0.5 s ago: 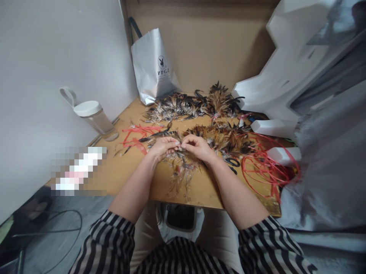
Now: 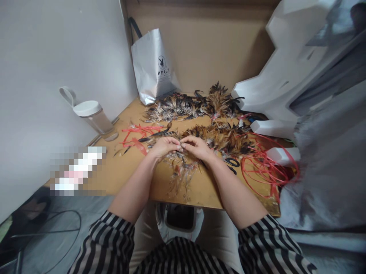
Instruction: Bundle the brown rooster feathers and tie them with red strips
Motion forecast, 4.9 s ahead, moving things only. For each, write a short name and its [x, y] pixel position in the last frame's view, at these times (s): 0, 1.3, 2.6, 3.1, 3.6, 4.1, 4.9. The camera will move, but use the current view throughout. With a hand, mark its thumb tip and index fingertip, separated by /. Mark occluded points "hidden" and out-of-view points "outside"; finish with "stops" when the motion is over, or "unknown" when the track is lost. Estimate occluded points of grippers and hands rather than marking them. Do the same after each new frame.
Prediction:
small bunch of golden-brown feathers: [178, 140] [179, 140] [180, 137] [185, 137] [184, 134] [187, 131] [182, 130]
left hand: [181, 147]/[180, 145] [178, 147]/[182, 146] [178, 141]/[176, 142] [180, 143]/[179, 142] [185, 144]/[182, 142] [185, 140]/[183, 139] [182, 140]/[181, 139]
right hand: [183, 145]/[180, 144] [181, 149]/[180, 149] [186, 140]/[186, 142] [188, 138]/[192, 140] [190, 133]/[191, 137] [187, 136]/[189, 139] [185, 136]/[188, 140]

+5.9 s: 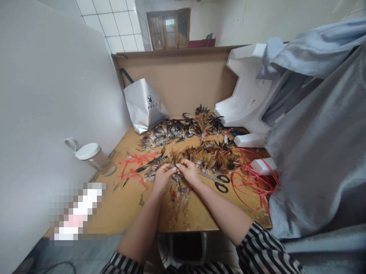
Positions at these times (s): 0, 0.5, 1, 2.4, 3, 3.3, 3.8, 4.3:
small bunch of golden-brown feathers: [174, 159] [173, 160] [172, 159] [174, 161] [213, 158] [212, 164] hidden hidden
left hand: [176, 169]/[173, 167] [176, 170]/[173, 171] [173, 168]/[171, 167] [176, 169]/[176, 171] [174, 167]/[174, 165] [171, 166]/[172, 164] [152, 163]/[154, 163] [144, 162]/[147, 164]
right hand: [176, 164]/[180, 168] [175, 165]/[178, 169] [175, 168]/[176, 168] [177, 167]/[180, 168] [215, 163]/[217, 169] [215, 168]/[216, 174] [195, 171]/[193, 172] [171, 165]/[170, 167]

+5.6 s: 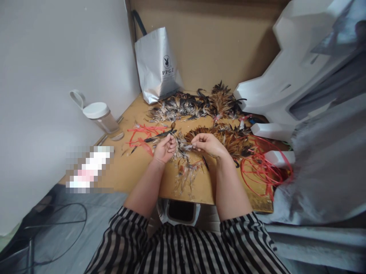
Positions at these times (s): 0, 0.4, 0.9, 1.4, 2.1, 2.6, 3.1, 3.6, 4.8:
small bunch of grey-brown feathers: [171, 134] [184, 138] [182, 138] [175, 133] [184, 141] [183, 140] [183, 140] [184, 140] [175, 132]
left hand: [170, 136]/[172, 139] [184, 144]/[185, 142] [184, 142]/[184, 145] [179, 139]/[179, 139] [188, 149]/[186, 151] [187, 147]/[186, 148] [186, 146]/[186, 148] [187, 148]/[187, 149] [179, 140]/[177, 139]
right hand: [193, 145]/[193, 144] [197, 138]/[197, 135] [187, 143]/[186, 139] [192, 141]/[191, 139] [195, 142]/[194, 140] [190, 142]/[188, 142] [191, 141]/[190, 143] [189, 141]/[189, 143] [187, 158]/[192, 161]

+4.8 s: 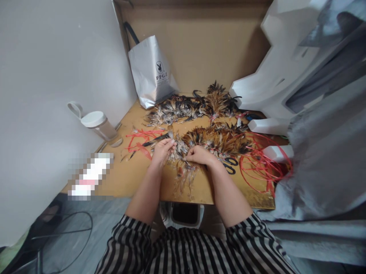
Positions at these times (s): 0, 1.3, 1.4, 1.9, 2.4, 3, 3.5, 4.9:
small bunch of grey-brown feathers: [171, 135] [181, 140] [181, 140] [175, 137] [170, 134] [177, 139] stops
left hand: [175, 142]/[173, 142] [184, 148]/[184, 149] [184, 149]/[184, 150] [179, 143]/[179, 145] [174, 141]/[174, 143] [181, 145]/[180, 146] stops
right hand: [185, 160]/[190, 162] [184, 143]/[185, 146] [184, 143]/[185, 146] [185, 144]/[185, 145] [187, 157]/[187, 158] [187, 143]/[188, 143] [183, 145]/[184, 144] [190, 149]/[192, 151]

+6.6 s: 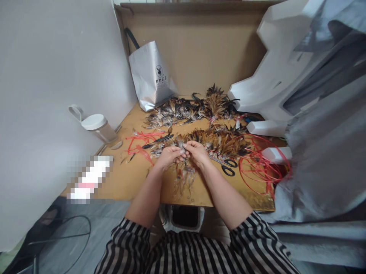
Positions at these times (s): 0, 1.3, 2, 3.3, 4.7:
left hand: [184, 152]/[185, 154] [183, 151]/[183, 152] [181, 149]/[181, 150] [182, 150]/[182, 151] [179, 147]/[179, 148]
right hand: [184, 145]/[186, 147] [186, 143]/[188, 145] [183, 146]/[183, 147] [182, 147]/[182, 146] [189, 160]/[189, 158]

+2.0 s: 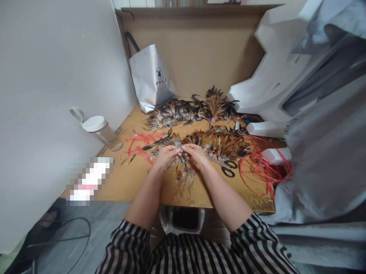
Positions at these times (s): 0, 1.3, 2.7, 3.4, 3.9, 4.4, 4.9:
right hand: [183, 147]/[183, 148] [182, 148]/[182, 148] [189, 161]/[188, 159] [186, 148]/[185, 147] [183, 149]/[182, 150] [183, 152]/[182, 152] [186, 160]/[187, 161]

